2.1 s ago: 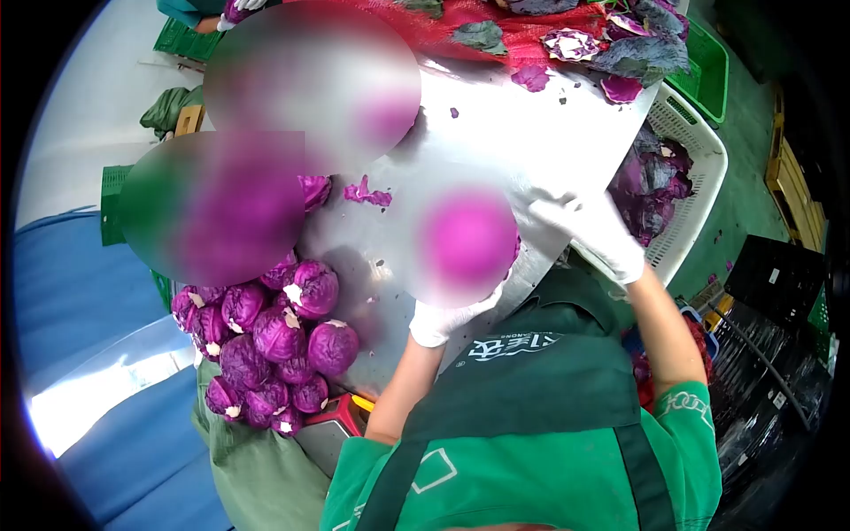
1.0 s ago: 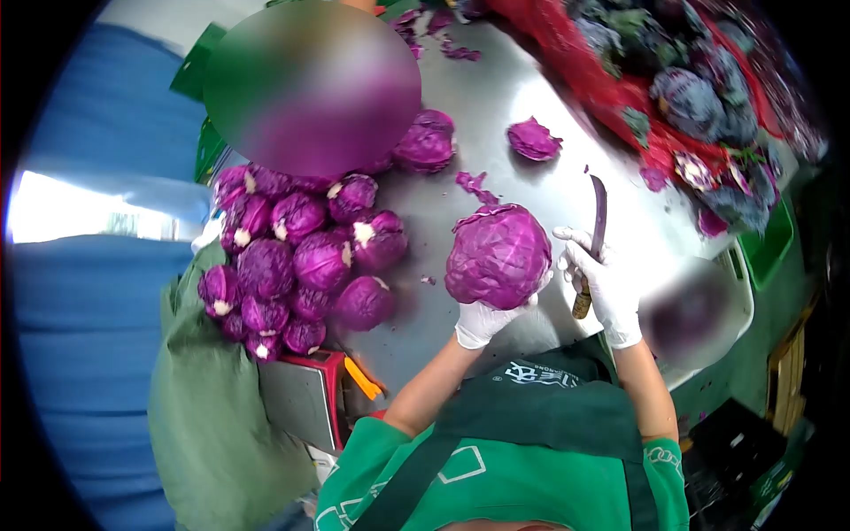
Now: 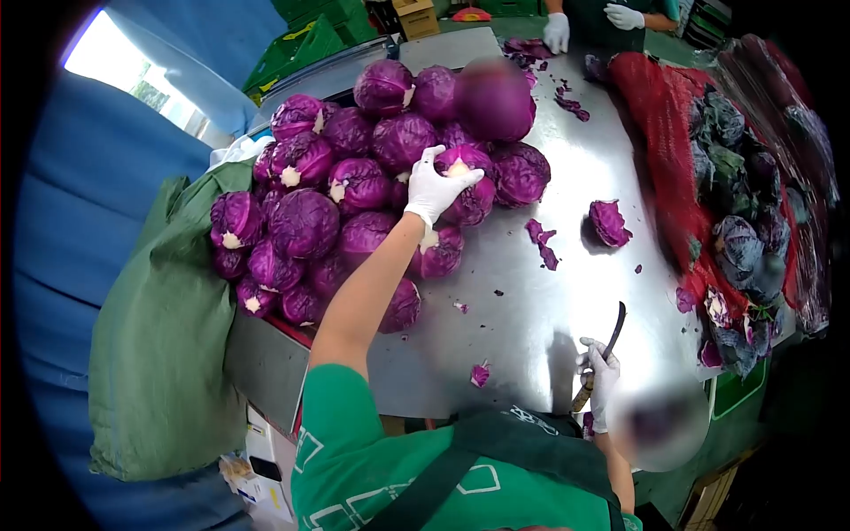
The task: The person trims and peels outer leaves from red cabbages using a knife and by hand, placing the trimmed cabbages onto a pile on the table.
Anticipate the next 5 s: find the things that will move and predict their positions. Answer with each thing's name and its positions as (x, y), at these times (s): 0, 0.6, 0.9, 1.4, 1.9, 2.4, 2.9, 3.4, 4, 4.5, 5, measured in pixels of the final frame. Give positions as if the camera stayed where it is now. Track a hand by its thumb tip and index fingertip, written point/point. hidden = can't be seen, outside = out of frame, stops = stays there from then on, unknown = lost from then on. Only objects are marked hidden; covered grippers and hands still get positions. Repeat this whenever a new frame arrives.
large red cabbage: (737, 250) (737, 250) (737, 250) (737, 250) (737, 250) (737, 250) (738, 267) (695, 269) (644, 355) (628, 349) (618, 339)
curved knife: (604, 356) (598, 356) (603, 361) (657, 420) (643, 416) (653, 452) (675, 443) hidden hidden hidden (667, 380)
cupped purple cabbage leaf: (608, 223) (608, 223) (608, 223) (686, 400) hidden hidden hidden hidden hidden hidden hidden
small purple leaf scrap: (479, 374) (479, 374) (479, 374) (479, 374) (481, 356) hidden hidden hidden hidden hidden hidden
large blue-grey outer leaf: hidden hidden hidden hidden hidden hidden hidden hidden hidden (664, 374) (684, 376)
left hand: (477, 175)/(439, 148) (482, 186)/(439, 143) (565, 274)/(549, 224) (671, 396)/(693, 362) (504, 365)/(480, 310) (672, 399)/(691, 367) (752, 258)/(750, 231) (707, 265)/(694, 224) (658, 343)/(648, 308) (634, 363)/(651, 317) (632, 352)/(640, 303)
right hand: (590, 344)/(580, 341) (584, 348)/(575, 344) (590, 351)/(582, 346) (658, 405)/(653, 400) (646, 405)/(641, 398) (661, 438)/(658, 430) (680, 429)/(678, 422) (729, 277)/(726, 275) (666, 387)/(688, 352) (678, 379)/(690, 369) (661, 393)/(666, 383)

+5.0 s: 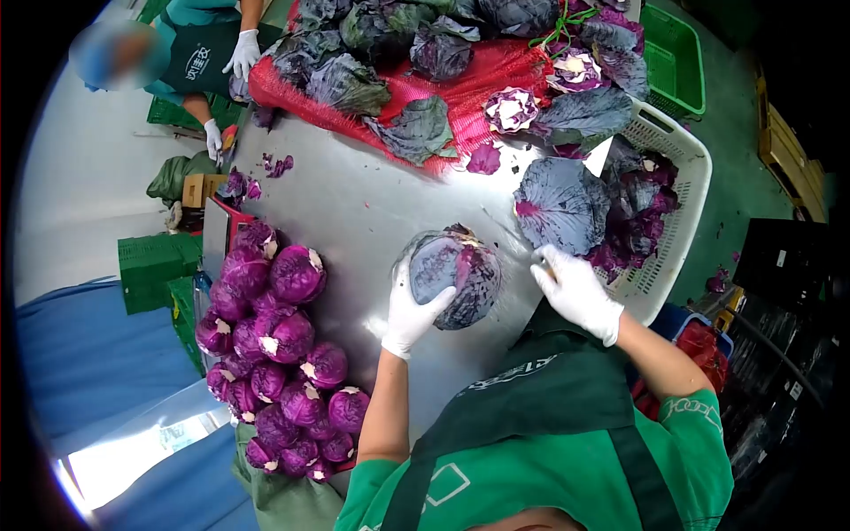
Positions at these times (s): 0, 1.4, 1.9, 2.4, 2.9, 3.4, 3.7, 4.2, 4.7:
large red cabbage: (453, 277) (443, 297) (469, 258) (460, 270) (473, 279) (462, 279) (468, 283) (466, 289) (453, 290)
curved knife: (530, 250) (489, 260) (538, 208) (538, 212) (537, 216) (479, 267) (521, 211) (537, 200) (515, 227)
large blue-grey outer leaf: (562, 206) (562, 206) (586, 183) (602, 94) stops
cut cabbage stem end: hidden (475, 210) (498, 170) (450, 192) stops
left hand: (452, 291)/(417, 247) (428, 329)/(402, 275) (456, 257)/(427, 214) (448, 275)/(409, 252) (464, 289)/(431, 252) (454, 288)/(418, 256) (457, 301)/(418, 269) (455, 310)/(421, 275) (452, 303)/(399, 285)
right hand: (534, 271)/(537, 248) (493, 284)/(486, 254) (536, 210)/(528, 178) (528, 267)/(529, 249) (529, 229)/(532, 221) (487, 279)/(488, 241) (527, 224)/(520, 205) (536, 203)/(532, 188) (494, 311)/(494, 276)

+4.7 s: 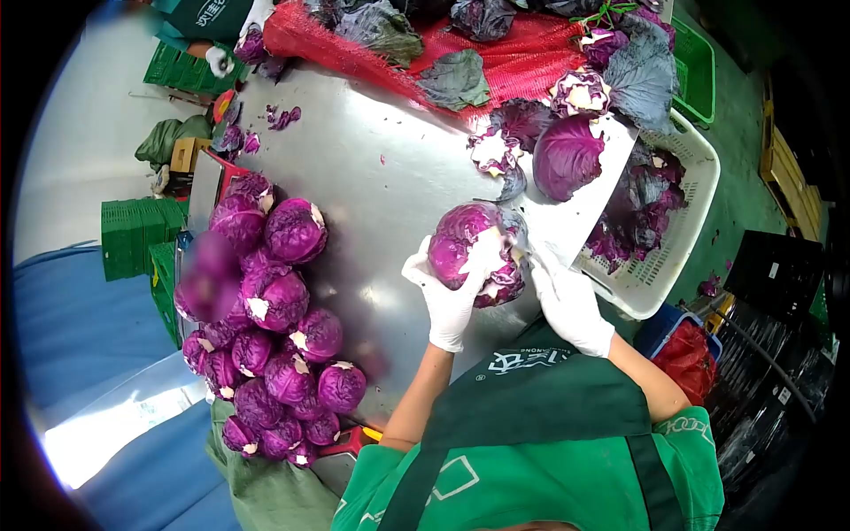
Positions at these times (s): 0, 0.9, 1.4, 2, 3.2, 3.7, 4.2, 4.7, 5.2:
curved knife: (550, 192) (500, 247) (486, 225) hidden (507, 241) (503, 259) (542, 232) (527, 243) (513, 254)
left hand: (483, 264)/(425, 241) (494, 260)/(438, 223) (485, 249)/(440, 219) (505, 266)/(445, 228) (475, 277)/(413, 245) (481, 270)/(426, 242) (483, 267)/(431, 244) (468, 255)/(459, 212) (477, 268)/(449, 235)
right hand: (534, 273)/(534, 237) (519, 258)/(511, 209) (502, 236)/(491, 199) (523, 170)/(514, 150) (512, 259)/(513, 225) (516, 273)/(521, 227) (508, 255)/(531, 201) (578, 174)/(583, 166) (524, 271)/(526, 228)

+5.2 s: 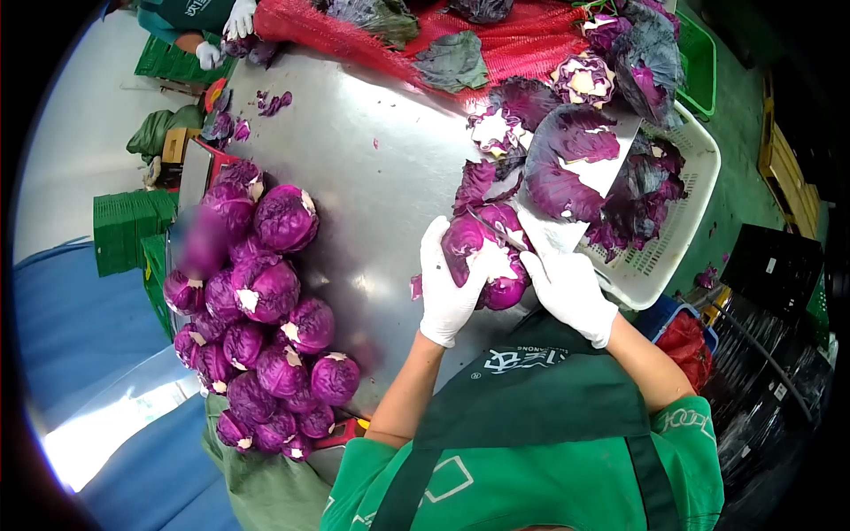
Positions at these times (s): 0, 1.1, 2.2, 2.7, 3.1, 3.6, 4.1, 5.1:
large red cabbage: (486, 255) (489, 258) (481, 260) (484, 259) (482, 258) (488, 231) (458, 239) (445, 228)
curved knife: (513, 242) (515, 228) (532, 147) (496, 241) (514, 217) (534, 189) (531, 199) hidden
left hand: (475, 256)/(445, 222) (506, 291)/(446, 228) (493, 281)/(430, 240) (498, 282)/(438, 235) (490, 276)/(426, 239) (484, 263)/(446, 187) (460, 241)/(405, 219) (432, 236)/(395, 213)
right hand: (524, 260)/(527, 214) (535, 244)/(531, 215) (541, 164)/(542, 137) (515, 256)/(514, 209) (515, 231)/(543, 186) (502, 201)/(505, 167) (517, 219)/(519, 210) (559, 221)/(555, 190)

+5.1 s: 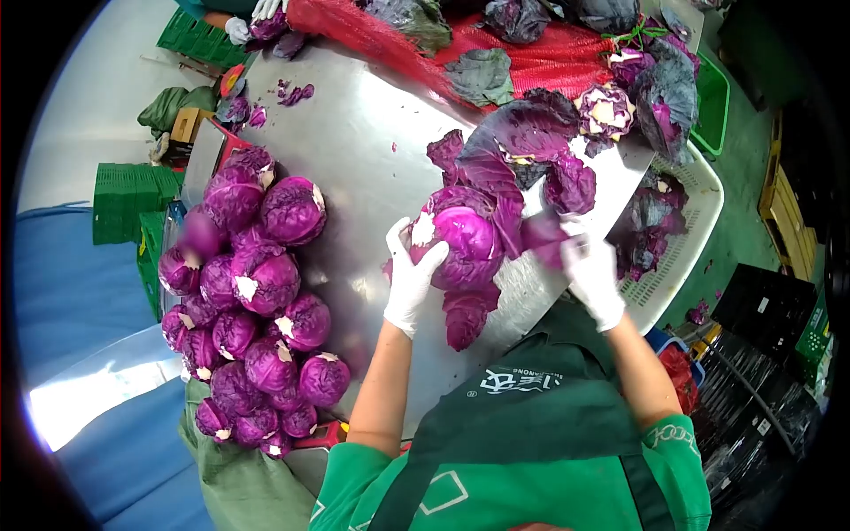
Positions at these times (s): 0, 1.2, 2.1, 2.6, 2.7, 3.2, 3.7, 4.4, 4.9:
large red cabbage: (457, 239) (493, 252) (490, 262) (494, 258) (496, 256) (494, 261) (507, 270) (500, 262) (495, 264)
curved knife: hidden (497, 246) (537, 236) (505, 259) (503, 253) (540, 216) (517, 211) (487, 205) (482, 209)
left hand: (444, 245)/(408, 219) (507, 285)/(454, 220) (504, 299)/(447, 237) (513, 294)/(449, 238) unknown
right hand: (568, 244)/(567, 214) (512, 266)/(514, 219) (546, 258)/(557, 210) (520, 277)/(535, 226) (517, 271)/(532, 224) (517, 258)/(554, 205) (575, 222)/(581, 193) (482, 225)/(486, 206) (480, 237)/(488, 217)

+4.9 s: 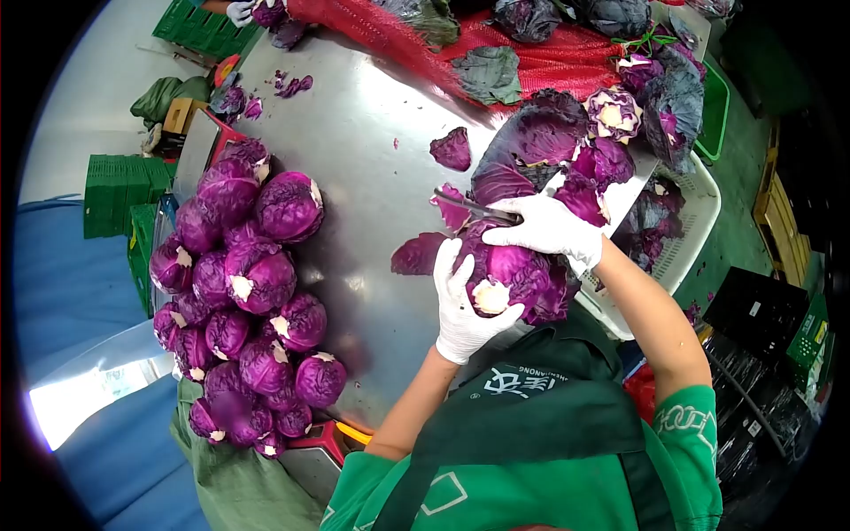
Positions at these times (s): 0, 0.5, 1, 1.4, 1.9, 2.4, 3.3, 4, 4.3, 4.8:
large red cabbage: (502, 268) (485, 292) (427, 286) (398, 293) (452, 302) (403, 335) (340, 360) (345, 353) stops
curved knife: (489, 211) (491, 178) (507, 257) (502, 257) (515, 261) (447, 272) (371, 320) (536, 193) (690, 230) (680, 185)
heap of peeled cabbage leaves: (545, 153) (545, 153) (545, 153) (545, 153) (545, 153) (545, 153) (545, 153) (624, 225) (652, 230) (652, 230)
left hand: (517, 304)/(472, 255) (499, 330)/(445, 302) (450, 316)/(371, 271) (346, 306)/(363, 273) (442, 320)/(449, 272) (446, 367)/(398, 305) (311, 379)/(340, 350) (394, 366)/(406, 355) (464, 285)/(452, 267) (584, 121)/(582, 107)
right hand: (487, 240)/(493, 219) (490, 211)/(511, 184) (491, 262)/(484, 247) (483, 271)/(476, 257) (493, 261)/(486, 272) (426, 298)/(436, 290) (354, 333)/(362, 324) (516, 196)/(517, 182) (679, 218)/(680, 203) (660, 176)/(650, 159)

